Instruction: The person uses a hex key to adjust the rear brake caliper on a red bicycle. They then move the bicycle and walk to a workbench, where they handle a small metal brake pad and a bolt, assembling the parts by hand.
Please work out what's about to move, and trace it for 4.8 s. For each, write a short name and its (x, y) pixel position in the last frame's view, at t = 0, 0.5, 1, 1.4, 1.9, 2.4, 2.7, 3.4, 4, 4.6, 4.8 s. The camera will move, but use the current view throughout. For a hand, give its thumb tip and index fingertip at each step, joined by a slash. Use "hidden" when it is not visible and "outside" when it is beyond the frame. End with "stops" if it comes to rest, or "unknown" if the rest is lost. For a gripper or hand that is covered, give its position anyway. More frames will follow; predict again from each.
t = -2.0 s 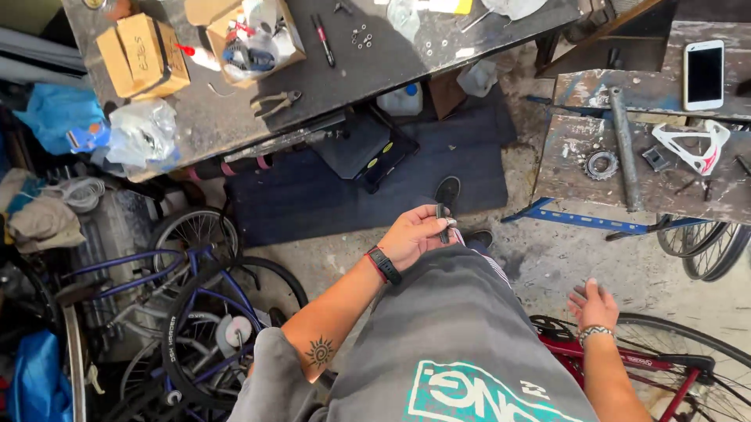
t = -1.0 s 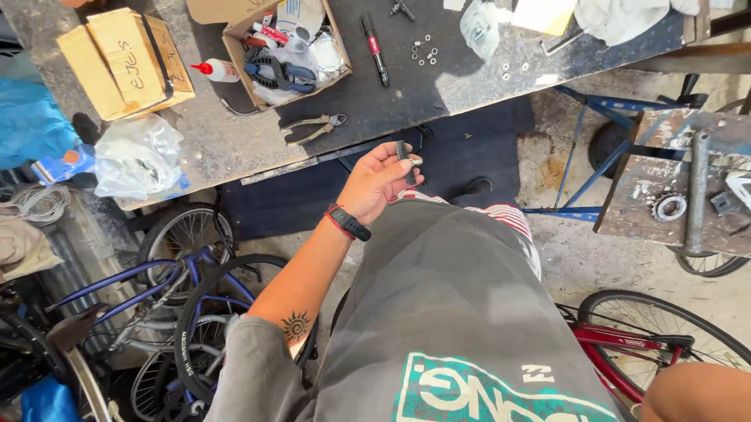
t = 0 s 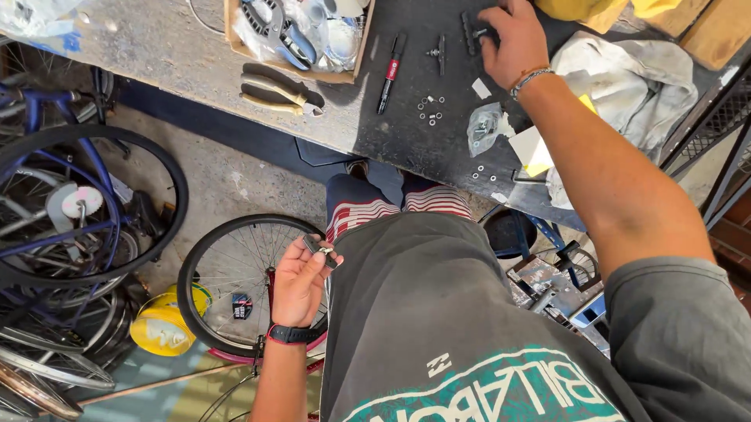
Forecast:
black brake pad with threaded bolt: (320, 250) (299, 229) (269, 229) (261, 226) (263, 228) (264, 231) (262, 231) (377, 184) (398, 181) (390, 188) (397, 200)
black brake pad with nut: (472, 33) (460, 43) (450, 51) (461, 50) (475, 49) (476, 67) (469, 54) (417, 207) (449, 202) (464, 195) (460, 198)
small metal spacer washer: hidden hidden hidden hidden hidden hidden hidden (387, 190) (425, 184) (454, 207) (450, 209)
left hand: (321, 254)/(318, 239) (301, 233)/(300, 217) (273, 234)/(269, 217) (263, 232)/(260, 217) (265, 233)/(263, 217) (268, 235)/(263, 218) (274, 241)/(268, 218) (386, 206)/(385, 168) (406, 202)/(403, 166) (398, 215)/(399, 174) (405, 228)/(408, 182)
right hand: (483, 42)/(479, 18) (452, 57)/(455, 49) (462, 58)/(451, 39) (475, 52)/(469, 42) (485, 62)/(476, 54) (468, 77)/(469, 54) (464, 62)/(464, 52) (387, 196)/(391, 187) (420, 191)/(430, 179) (460, 208)/(458, 184) (455, 212)/(456, 190)

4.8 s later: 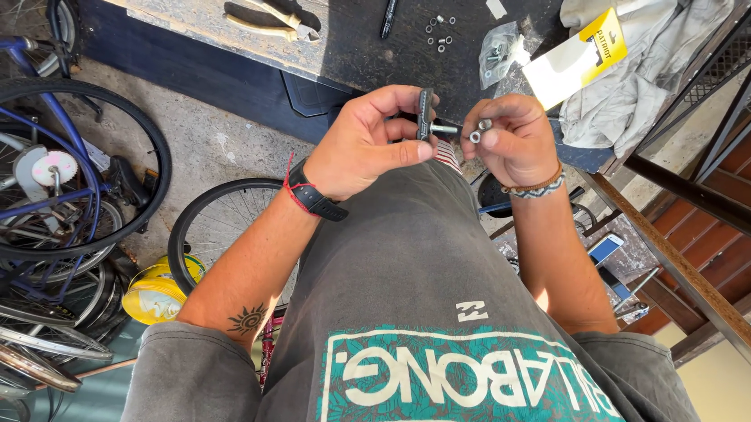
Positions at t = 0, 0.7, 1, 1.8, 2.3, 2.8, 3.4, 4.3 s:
black brake pad with threaded bolt: (425, 120) (413, 119) (421, 121) (421, 118) (433, 133) (434, 129) (446, 128) (447, 122)
black brake pad with nut: (487, 123) (487, 148) (478, 152) hidden hidden hidden hidden hidden
small metal spacer washer: (475, 137) (454, 124) (457, 134) (440, 128) (459, 153) (464, 143) (458, 140) (471, 137)
left hand: (433, 150)/(436, 99) (422, 150)/(425, 100) (423, 152)/(425, 102) (431, 151)/(434, 101) (434, 170)/(447, 117) (440, 162)/(447, 108) (453, 153)/(461, 112) (453, 144)/(460, 106)
right hand: (481, 140)/(484, 114) (451, 132)/(457, 116) (443, 129)/(448, 122) (450, 134)/(446, 142) (460, 155)/(467, 148) (465, 156)/(475, 136) (465, 146)/(475, 116) (471, 141)/(485, 117)

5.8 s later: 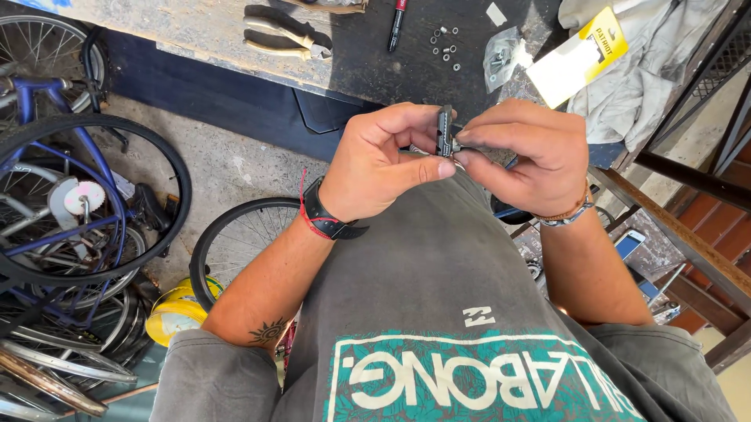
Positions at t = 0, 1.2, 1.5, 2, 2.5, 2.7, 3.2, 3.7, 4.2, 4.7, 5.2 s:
black brake pad with threaded bolt: (446, 134) (449, 135) (451, 140) (458, 146) (466, 153) (462, 158) (459, 143) (450, 155) (460, 158) (459, 136) (471, 144)
small metal spacer washer: (456, 145) (573, 117) (548, 129) (510, 148) (475, 165) (474, 172) (523, 141) (522, 158) (527, 166) (484, 160) (480, 160)
left hand: (451, 174)/(450, 116) (455, 178)/(455, 114) (457, 184)/(453, 115) (462, 186)/(464, 134) (465, 191)/(475, 139) (462, 193)/(473, 145) (450, 167)/(465, 120) (439, 162)/(469, 134) (444, 161)/(478, 136) (454, 159)/(464, 111) (473, 179)/(468, 126)
right hand: (457, 148)/(463, 139) (574, 129)/(585, 113) (513, 163)/(515, 154) (472, 158)/(471, 147) (476, 167)/(480, 155) (477, 181)/(482, 159) (514, 149)/(538, 140) (515, 161)/(534, 148) (520, 169)/(536, 161) (483, 168)/(509, 147) (479, 164)/(490, 155)

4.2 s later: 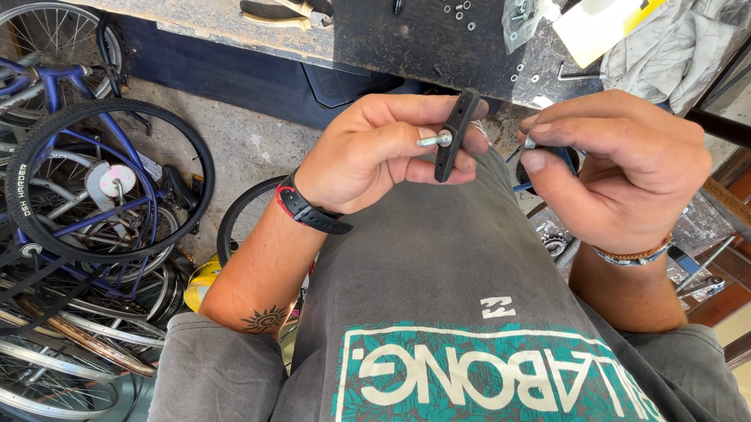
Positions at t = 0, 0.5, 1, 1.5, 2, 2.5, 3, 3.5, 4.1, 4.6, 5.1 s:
black brake pad with threaded bolt: (453, 136) (451, 110) (463, 120) (460, 107) (468, 112) (472, 132) (466, 121) (472, 116) (499, 113) (507, 114) (516, 120)
small metal spacer washer: (529, 142) (479, 138) (474, 138) (472, 124) (477, 126) (477, 125) (477, 124) (476, 121) (505, 119) (543, 148) (529, 147)
left hand: (434, 140)/(475, 109) (445, 137)/(455, 81) (465, 160)/(459, 99) (467, 150)/(463, 93) (467, 141)/(469, 108) (456, 129)/(473, 125) (469, 136)/(469, 106) (477, 132)/(473, 102) (494, 134)/(499, 94) (504, 168)/(501, 92) (510, 180)/(501, 98)
right hand: (522, 145)/(539, 136) (479, 146)/(506, 121) (474, 142)/(486, 131) (472, 126)/(479, 128) (475, 129)/(489, 126) (472, 135)/(472, 115) (483, 134)/(491, 119) (478, 132)/(492, 118) (501, 130)/(513, 106) (533, 138)/(544, 130) (523, 140)/(533, 128)

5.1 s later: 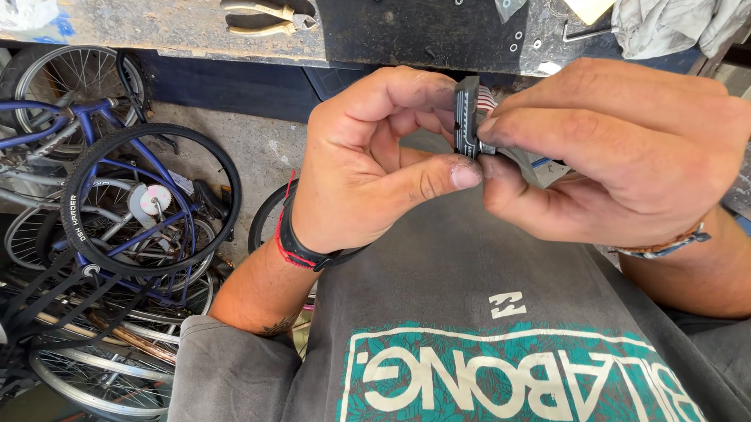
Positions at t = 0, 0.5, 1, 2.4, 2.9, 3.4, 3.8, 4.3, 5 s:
black brake pad with threaded bolt: (468, 121) (457, 104) (464, 109) (463, 135) (467, 134) (476, 129) (467, 123) (471, 150) (374, 102)
small metal spacer washer: (486, 148) (471, 132) (486, 136) (547, 178) hidden hidden hidden hidden hidden
left hand: (471, 183)/(451, 100) (466, 160)/(451, 85) (471, 170)/(453, 91) (449, 178)/(464, 98) (438, 166)/(475, 86) (469, 184)/(469, 92) (465, 185)/(453, 96) (469, 195)/(450, 119) (392, 137)/(353, 91)
right hand: (477, 142)/(487, 127) (474, 132)/(475, 115) (474, 150)/(489, 124) (544, 205)/(563, 165) unknown

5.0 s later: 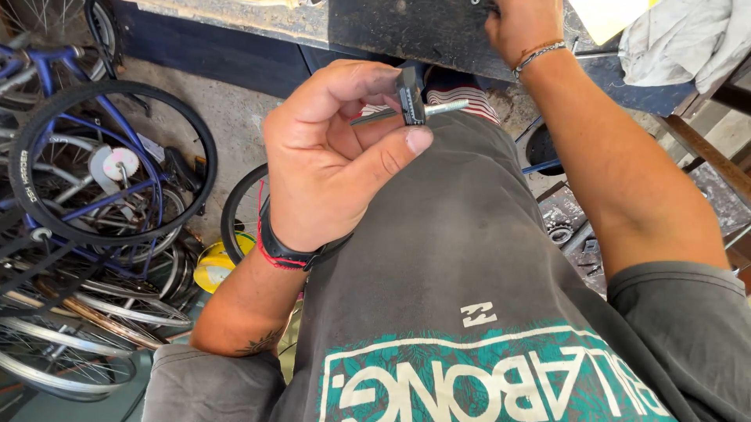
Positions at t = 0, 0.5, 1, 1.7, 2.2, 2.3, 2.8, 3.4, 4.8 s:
black brake pad with threaded bolt: (412, 100) (444, 79) (527, 114) (512, 134) (502, 128) (502, 129) (425, 144) (350, 101) (352, 108)
small metal spacer washer: hidden (543, 48) (535, 134) (521, 151) (504, 143) (504, 145) (441, 146) (537, 53) hidden
left hand: (424, 140)/(391, 84) (450, 120)/(433, 60) (520, 161)/(517, 85) (505, 184)/(499, 128) (486, 155)/(508, 93) (485, 155)/(508, 95) (428, 155)/(430, 117) (358, 108)/(342, 88) (358, 114)/(342, 97)

